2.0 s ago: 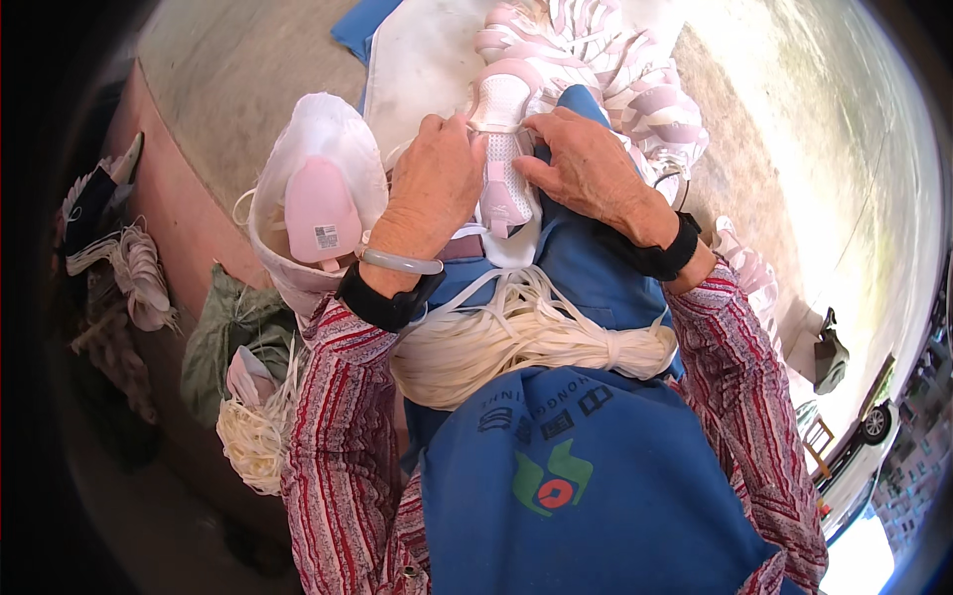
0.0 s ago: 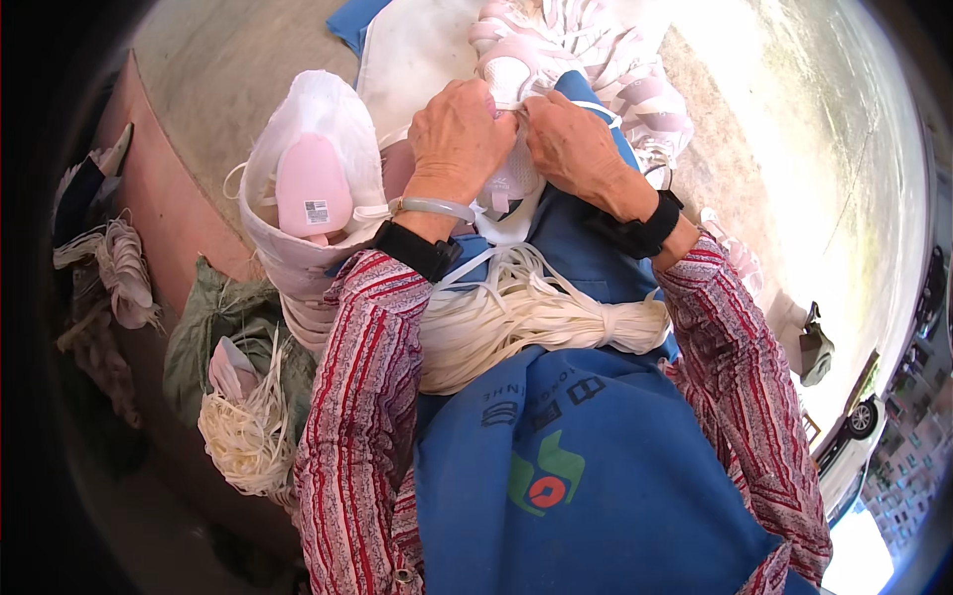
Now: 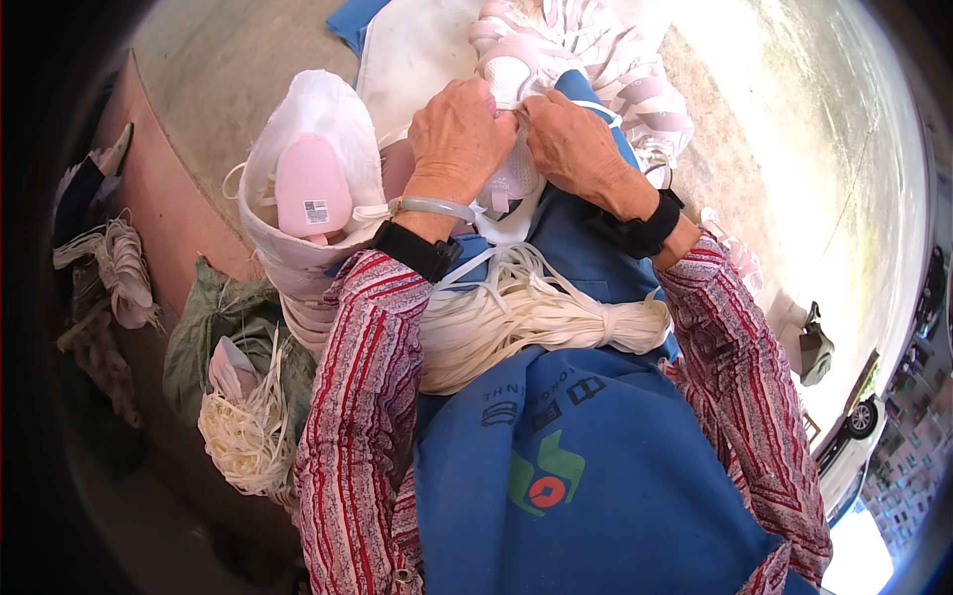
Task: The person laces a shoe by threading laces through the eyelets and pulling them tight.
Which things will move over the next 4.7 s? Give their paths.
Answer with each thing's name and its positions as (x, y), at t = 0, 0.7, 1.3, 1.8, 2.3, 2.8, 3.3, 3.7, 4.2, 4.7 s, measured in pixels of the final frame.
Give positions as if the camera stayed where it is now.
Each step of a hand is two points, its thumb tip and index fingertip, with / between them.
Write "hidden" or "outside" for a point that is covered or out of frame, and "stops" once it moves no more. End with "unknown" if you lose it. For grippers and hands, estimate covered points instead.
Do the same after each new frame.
white and pink shoe upper: (509, 149) (513, 148) (508, 150) (508, 151) (509, 150) (511, 151) (512, 150) (508, 144) (494, 135) (500, 159)
flat white shoelace: (508, 107) (507, 106) (506, 110) (503, 112) (505, 110) (509, 116) (505, 119) (501, 108) (509, 124) (485, 119)
left hand: (514, 112)/(483, 111) (502, 114)/(477, 112) (502, 118)/(473, 121) (496, 118)/(476, 122) (502, 116)/(479, 119) (507, 127)/(492, 118) (498, 129)/(485, 125) (487, 125)/(479, 116) (476, 142)/(472, 101) (474, 137)/(471, 107)
right hand: (530, 128)/(537, 121) (535, 107)/(534, 113) (525, 114)/(525, 110) (531, 130)/(524, 119) (533, 128)/(533, 119) (527, 132)/(529, 130) (532, 130)/(528, 125) (526, 126)/(524, 110) (497, 227)/(499, 218) (486, 131)/(496, 121)

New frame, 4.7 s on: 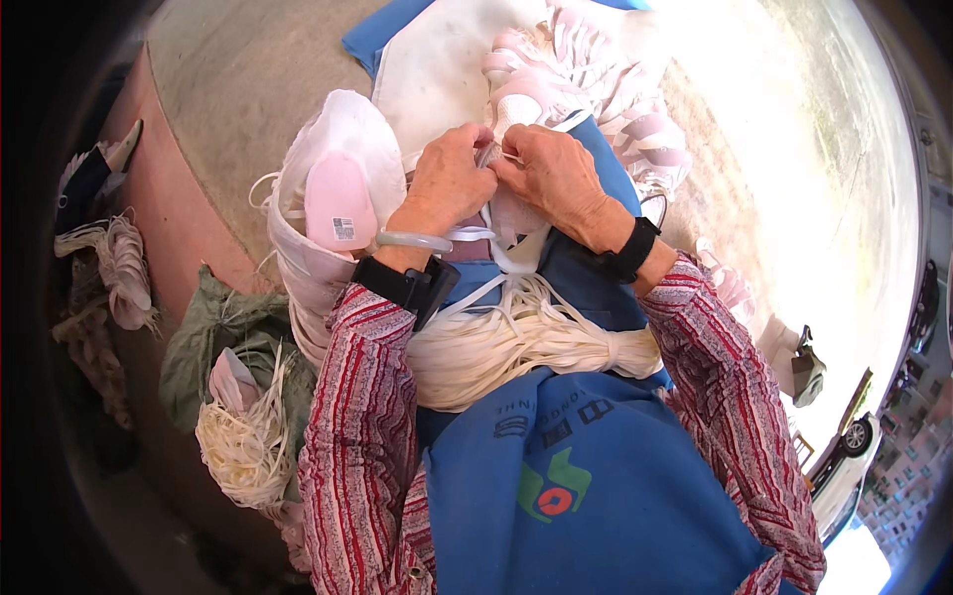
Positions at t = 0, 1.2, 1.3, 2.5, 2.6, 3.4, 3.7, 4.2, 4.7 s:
white and pink shoe upper: (514, 190) (522, 176) (522, 176) (526, 156) (527, 151) (524, 170) (520, 168) (530, 167) (530, 167)
flat white shoelace: (500, 152) (520, 193) (522, 204) (551, 191) (544, 182) (523, 211) (519, 204) (570, 219) (509, 219)
left hand: (489, 168)/(486, 140) (493, 181)/(493, 212) (498, 182)/(502, 215) (535, 235)/(536, 189) (528, 232)/(529, 182) (488, 130)/(485, 133) (474, 129)/(475, 135) (471, 129)/(471, 135) (521, 174)/(523, 191)
right hand: (503, 163)/(511, 154) (557, 263)/(574, 281) (562, 307)/(580, 317) (568, 247)/(563, 254) (549, 232)/(540, 227) (569, 289)/(554, 308) (581, 291)/(570, 313) (642, 308)/(631, 331) (537, 343)/(539, 326)

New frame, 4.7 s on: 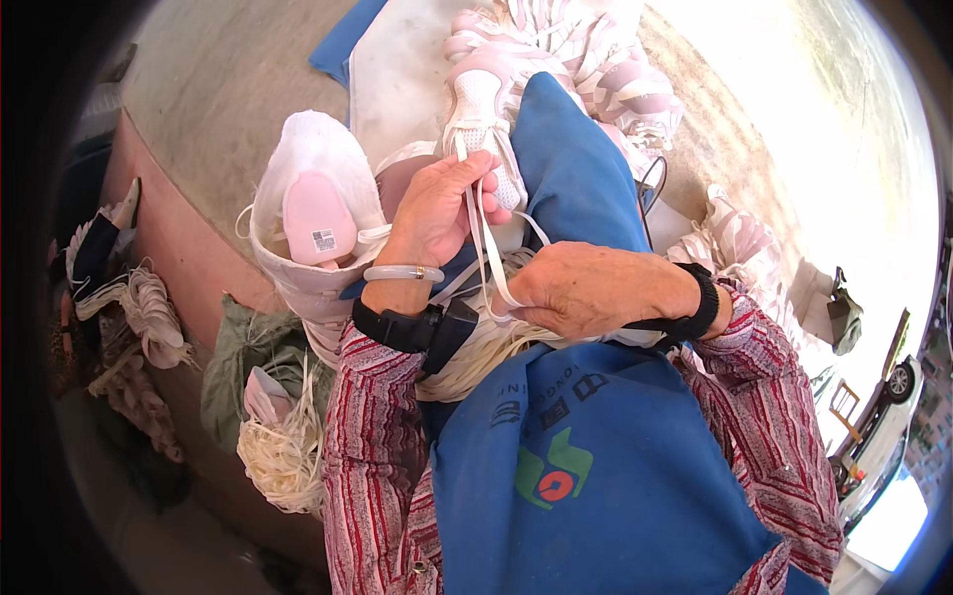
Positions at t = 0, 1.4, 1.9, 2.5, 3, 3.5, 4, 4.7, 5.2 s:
white and pink shoe upper: (484, 140) (477, 147) (478, 146) (478, 156) (476, 165) (469, 146) (477, 144) (482, 149) (486, 146)
flat white shoelace: (476, 201) (438, 176) (428, 175) (370, 160) (325, 218) (480, 297) (506, 278) (515, 185) (508, 173)
left hand: (482, 153)/(492, 169) (427, 265)/(454, 280) (415, 304)/(450, 320) (230, 249)/(270, 266) (151, 312)/(261, 309) (536, 529)/(518, 502) (531, 400)/(520, 403) (473, 164)/(450, 165) (485, 216)/(484, 166)
right hand: (522, 322)/(524, 304) (509, 142)/(491, 115) (506, 141)/(499, 127) (552, 203)/(534, 207) (476, 189)/(457, 167) (485, 194)/(472, 155) (516, 209)/(497, 199) (527, 186)/(530, 168) (528, 178)/(537, 164)

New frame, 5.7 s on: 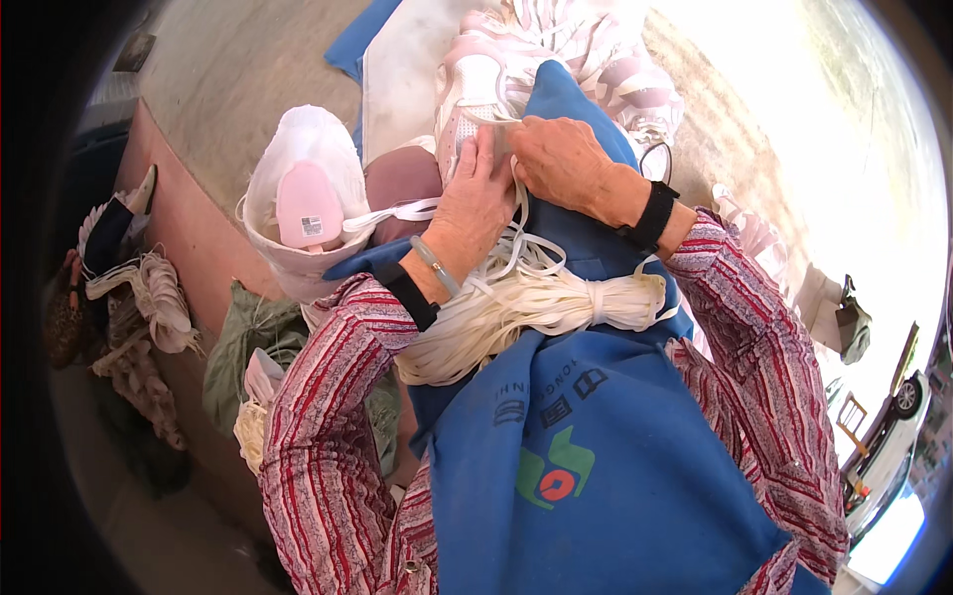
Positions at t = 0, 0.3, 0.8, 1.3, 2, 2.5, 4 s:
flat white shoelace: (517, 171) (511, 175) (511, 175) (460, 174) (448, 147) (485, 172) (491, 122)
left hand: (493, 193)/(504, 160) (497, 216)/(513, 178) (504, 230)/(504, 228) (451, 129)/(466, 135) (429, 161)/(444, 191) (523, 246)/(510, 273) (230, 196)/(248, 187)
right hand: (523, 161)/(529, 154) (519, 166)/(521, 157) (520, 167)/(521, 158) (464, 282)/(472, 266) (501, 194)/(492, 190) (491, 142)/(479, 171) (629, 137)/(639, 141)

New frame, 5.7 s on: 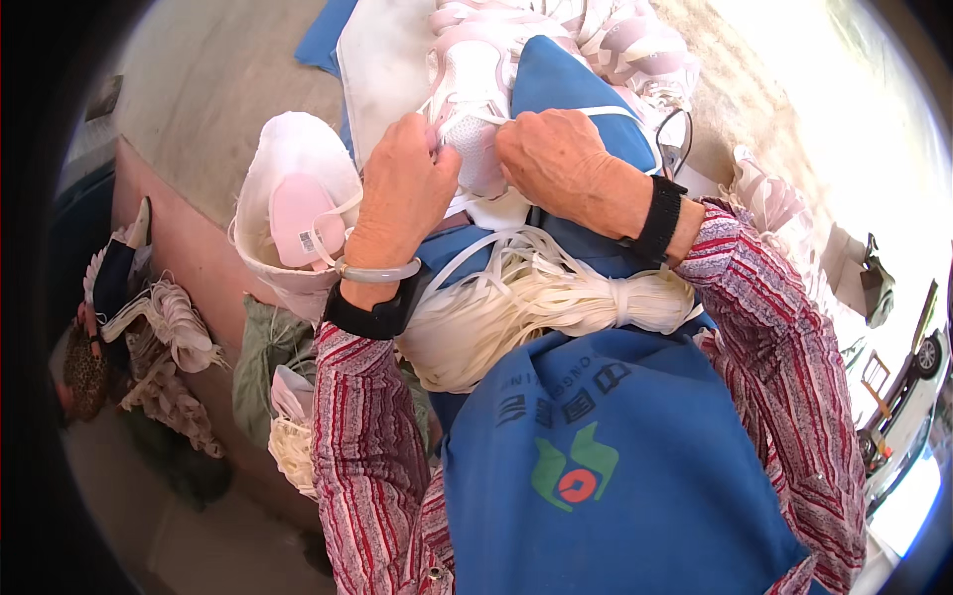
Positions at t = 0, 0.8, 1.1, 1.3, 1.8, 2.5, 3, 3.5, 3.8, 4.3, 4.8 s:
flat white shoelace: (479, 115) (467, 105) (452, 107) (465, 104) (458, 107) (465, 104) (464, 101) (458, 102) (453, 107) (456, 103) (461, 101)
left hand: (444, 150)/(425, 144) (315, 155)/(319, 138) (158, 322)/(163, 307) (146, 382)/(147, 377) (319, 168)/(334, 162) (414, 124)/(404, 118) (423, 143)/(423, 151) (419, 154)/(422, 158) (409, 142)/(413, 145) (413, 123)/(423, 128) (415, 116)/(423, 122)
right hand: (517, 168)/(524, 158) (518, 114)/(514, 102) (574, 103)/(579, 103) (610, 95)/(617, 100) (574, 172)/(566, 152) (649, 161)/(644, 155) (562, 182)/(561, 175) (562, 179)/(559, 172) (549, 149)/(549, 144) (515, 94)/(519, 90) (507, 95)/(506, 89)

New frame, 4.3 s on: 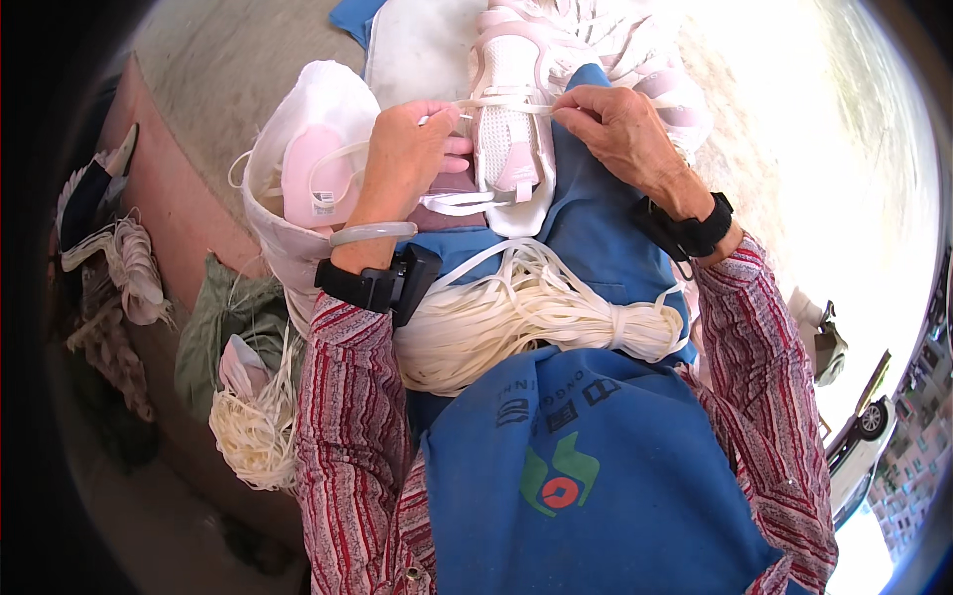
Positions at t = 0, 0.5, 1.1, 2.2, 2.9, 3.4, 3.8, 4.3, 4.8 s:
white and pink shoe upper: (511, 126) (511, 126) (511, 126) (515, 128) (514, 124) (510, 123) (506, 121) (508, 107) (510, 130)
flat white shoelace: (506, 104) (511, 103) (507, 104) (514, 108) (509, 102) (495, 107) (484, 104) (558, 104) (530, 149)
left hand: (462, 110)/(463, 119) (464, 104)/(463, 113) (463, 106)/(464, 114) (475, 132)/(464, 124) (480, 126)/(472, 104) (482, 131)/(469, 106) (479, 122)/(466, 111) (473, 120)/(460, 112) (471, 109)/(451, 87)
right hand: (566, 112)/(566, 109) (559, 111)/(556, 105) (554, 110)/(554, 109) (545, 123)/(560, 101) (543, 134)/(541, 112) (523, 158)/(521, 143) (497, 130)/(503, 121) (484, 130)/(491, 120) (597, 214)/(596, 204)

